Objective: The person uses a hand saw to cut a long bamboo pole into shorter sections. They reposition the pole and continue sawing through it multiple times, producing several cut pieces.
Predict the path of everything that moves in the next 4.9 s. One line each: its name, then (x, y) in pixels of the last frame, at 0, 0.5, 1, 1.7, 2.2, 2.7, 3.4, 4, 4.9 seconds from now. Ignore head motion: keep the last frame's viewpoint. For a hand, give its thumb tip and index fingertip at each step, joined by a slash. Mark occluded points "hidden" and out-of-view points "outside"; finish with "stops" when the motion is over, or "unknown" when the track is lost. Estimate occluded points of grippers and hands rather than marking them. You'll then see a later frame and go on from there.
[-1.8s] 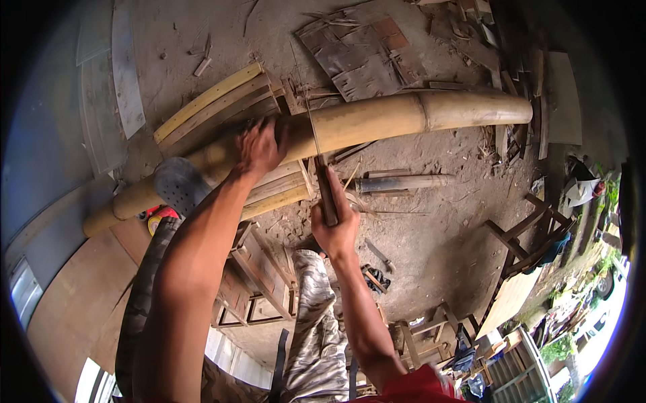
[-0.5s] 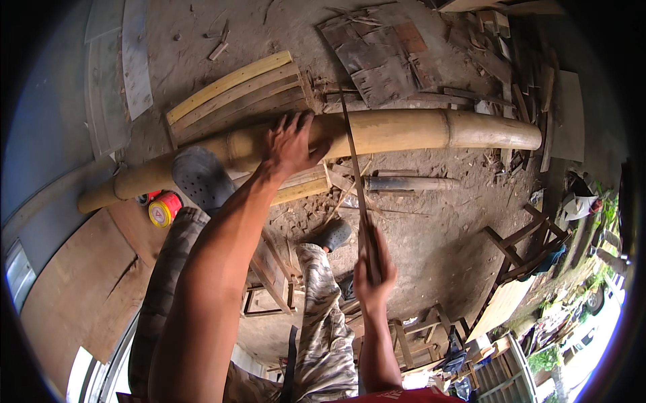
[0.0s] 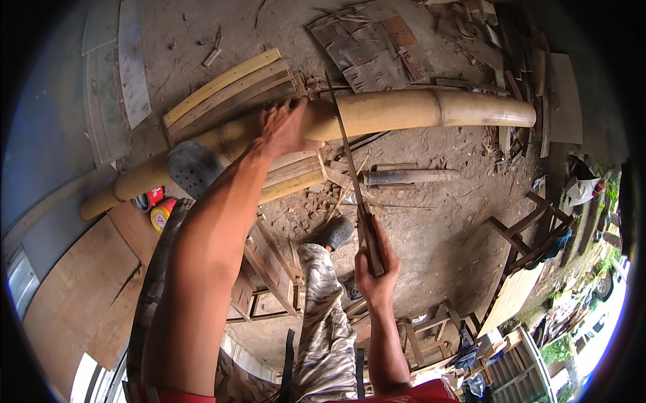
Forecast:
long bamboo pole: (303, 123) (298, 111) (295, 112) (301, 120) (302, 116) (281, 120) (269, 136) (289, 168) (319, 224)
hand saw: (355, 181) (355, 172) (354, 176) (344, 140) (341, 120) (388, 74) (265, 75) (294, 108) (368, 221)
left hand: (319, 150)/(301, 97) (321, 144)/(296, 91) (317, 143)/(294, 94) (317, 149)/(295, 98) (318, 146)/(296, 96) (325, 122)/(306, 100) (200, 150)/(210, 170) (221, 177)/(222, 183) (293, 241)/(283, 241)
right hand: (365, 254)/(377, 216) (364, 241)/(376, 204) (365, 242)/(378, 206) (356, 205)/(367, 168) (359, 185)/(364, 145) (348, 143)/(354, 123) (308, 151)/(274, 106) (325, 193)/(301, 152) (363, 275)/(363, 251)

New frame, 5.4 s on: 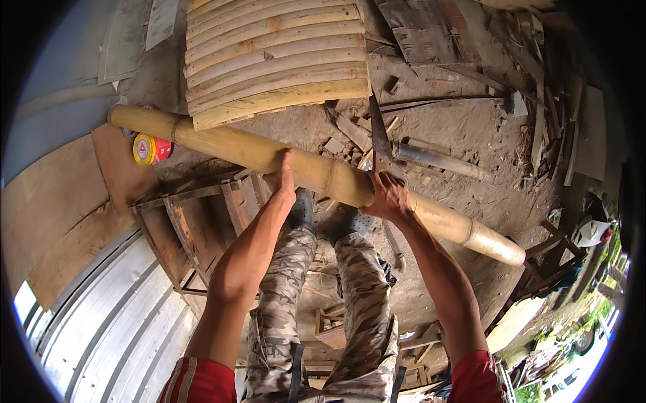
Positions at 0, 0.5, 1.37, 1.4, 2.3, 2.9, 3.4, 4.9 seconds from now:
long bamboo pole: (318, 174) (314, 161) (306, 175) stops
hand saw: (381, 141) (377, 132) (381, 17) (373, 13) (409, 69) (426, 107) (441, 208) (451, 129)
slatted bamboo table: (275, 55) (275, 55) (282, 41) (277, 44) outside outside stops
short grey bamboo tube: (439, 161) (439, 161) (439, 161) (439, 161) (439, 161) (439, 161) (439, 161) (416, 171)
thin bamboo stick: (367, 153) (367, 153) (367, 153) (367, 153) (367, 153) (367, 153) (375, 165) (379, 148)
left hand: (293, 153)/(279, 163) (301, 140)/(292, 150) (198, 90)/(189, 103) (202, 78)/(194, 90) outside/(216, 6) (236, 31)/(207, 18) (346, 218)/(338, 223) (421, 199)/(399, 179)
right hand: (363, 210)/(370, 172) (366, 182)/(367, 152) (361, 55)/(378, 60) (357, 48)/(376, 55) outside (393, 140)/(402, 128) (395, 238)/(410, 223) (431, 181)/(436, 167)

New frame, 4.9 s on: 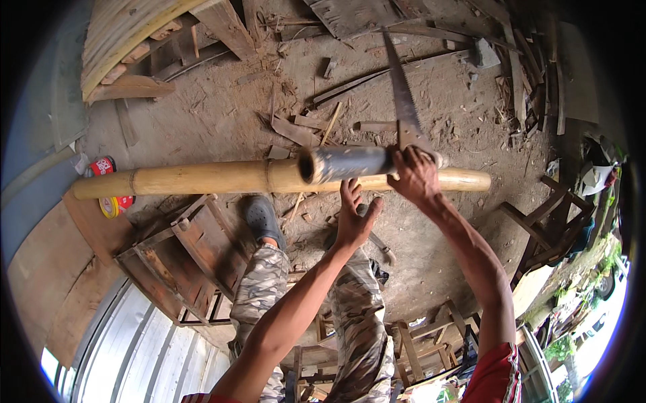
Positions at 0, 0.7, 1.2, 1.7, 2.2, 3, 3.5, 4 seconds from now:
long bamboo pole: (283, 176) (283, 176) (283, 176) (283, 176) (273, 144) (287, 154) (292, 161) (291, 163)
hand saw: (404, 101) (383, 229) (404, 229) (395, 221) (426, 155) (406, 147) (380, 152) (374, 139)
short grey bamboo tube: (368, 162) (300, 249) (299, 249) (297, 209) stops
left hand: (378, 197)/(351, 177) (305, 232)/(280, 227) (287, 218)/(264, 226) (277, 186)/(270, 179) (236, 161)/(230, 174) (263, 157)/(243, 173) (241, 142)/(227, 160) (283, 189)/(263, 180)
right hand: (393, 169)/(394, 151) (340, 275)/(353, 260) (368, 271)/(378, 258) (363, 258)/(370, 246) (378, 194)/(385, 174) (382, 204)/(386, 178) (357, 211)/(366, 182) (357, 200)/(364, 167)

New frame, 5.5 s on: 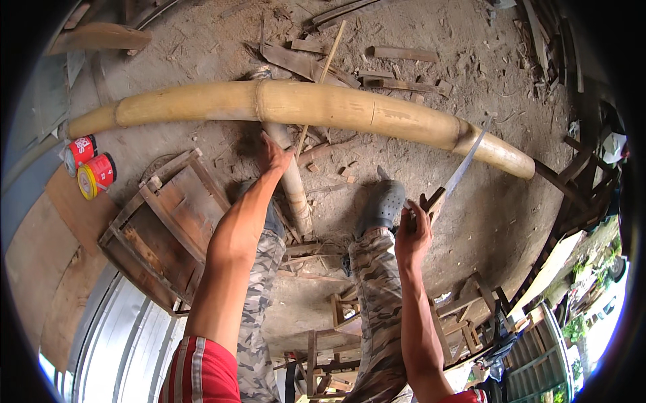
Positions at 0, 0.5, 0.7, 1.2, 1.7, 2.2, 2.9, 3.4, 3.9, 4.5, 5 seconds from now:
hand saw: (456, 176) (449, 142) (442, 161) (444, 230) (453, 265) (408, 264) (482, 287) (416, 305) (451, 285) hidden hidden
small wooden stool: (347, 314) (347, 314) (347, 314) (347, 314) (347, 314) (370, 309) (396, 310) (326, 234) (354, 274) (428, 313) (437, 291)
black plastic bag with hammer: (402, 268) (402, 268) (402, 268) (402, 268) (402, 268) (402, 268) (402, 268) (402, 268) (402, 268) (402, 268) (381, 239)
left hand: (298, 148)/(259, 131) (297, 140)/(260, 123) (293, 155)/(270, 127) (297, 241)/(286, 222) (325, 268)/(313, 254) (374, 302)/(356, 289) (385, 301)/(373, 295) (281, 208)/(279, 184) (326, 254)/(318, 249) (400, 288)/(396, 278) (404, 227)/(366, 231)
right hand: (405, 209)/(410, 198) (399, 191)/(403, 178) (400, 212)/(399, 200) (408, 283)/(407, 273) (412, 293)/(418, 290) (379, 303)/(390, 287) (452, 302)/(455, 298) (402, 312)/(401, 307) (414, 303)/(414, 299) (440, 318)/(435, 309) (445, 306)/(443, 300)

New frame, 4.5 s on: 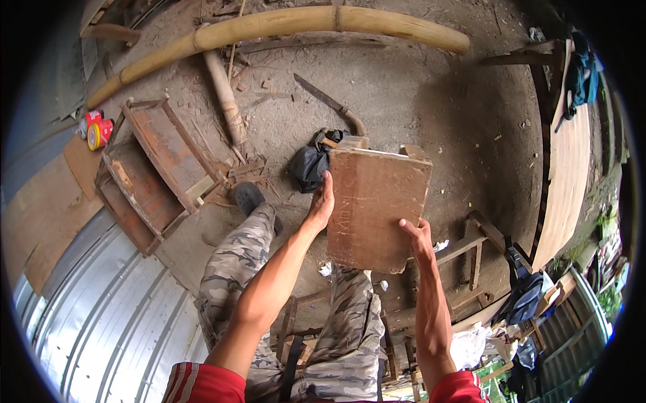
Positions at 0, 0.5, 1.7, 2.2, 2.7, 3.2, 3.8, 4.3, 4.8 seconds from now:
small wooden stool: (376, 209) (402, 201) (302, 204) (271, 222) (353, 177) (402, 138) (326, 187) (278, 221) (286, 209)
black plastic bag with hammer: (316, 159) (329, 157) (236, 248) (227, 256) stops
machete: (331, 103) (331, 103) (331, 103) (331, 103) (331, 103) (329, 102) (267, 212) (225, 245) (195, 250)
left hand: (326, 172)/(333, 177) (352, 141)/(315, 154) (239, 236)/(227, 242) (233, 247)/(222, 250) (306, 160)/(305, 163) (362, 114)/(356, 125) (288, 231)/(286, 235) (251, 246)/(243, 252) (284, 185)/(263, 163)
right hand: (401, 222)/(397, 218) (420, 224)/(420, 222) (333, 209)/(347, 198) (293, 221)/(309, 215) (391, 192)/(400, 195) (430, 158)/(435, 160) (355, 192)/(374, 188) (302, 228)/(321, 216) (320, 220)/(332, 208)

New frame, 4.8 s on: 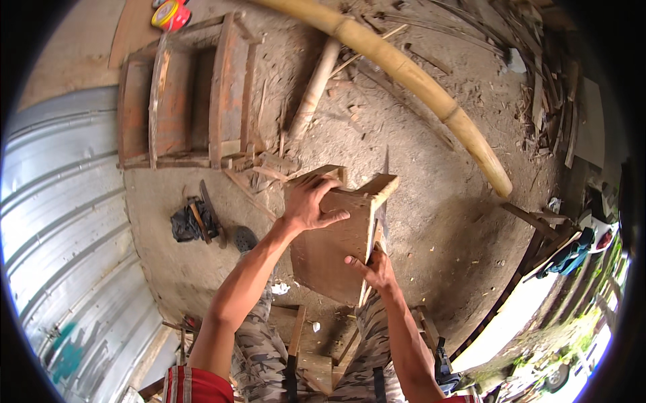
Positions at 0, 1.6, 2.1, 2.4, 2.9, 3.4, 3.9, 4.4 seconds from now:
hand saw: (386, 166) (412, 145) (451, 60) (474, 47) (458, 68) (436, 43) (447, 41) (415, 31)
short grey bamboo tube: (316, 86) (316, 86) (327, 61) (328, 66) (327, 71) (329, 67) (332, 64) (326, 66)
small wooden stool: (335, 237) (364, 191) stops
left hand: (348, 217)/(339, 183) (344, 178)/(336, 158) (310, 113)/(294, 91) (314, 113)/(300, 89) (318, 116)/(303, 90) (322, 107)/(311, 93) (336, 82)/(317, 64) (333, 78)/(310, 63)
right hand: (346, 259)/(355, 252) (409, 171)/(412, 179) (448, 87)/(450, 99) (473, 74)/(471, 83) (441, 94)/(449, 96) (422, 79)/(431, 75) (424, 95)/(435, 74) (398, 93)/(410, 58)

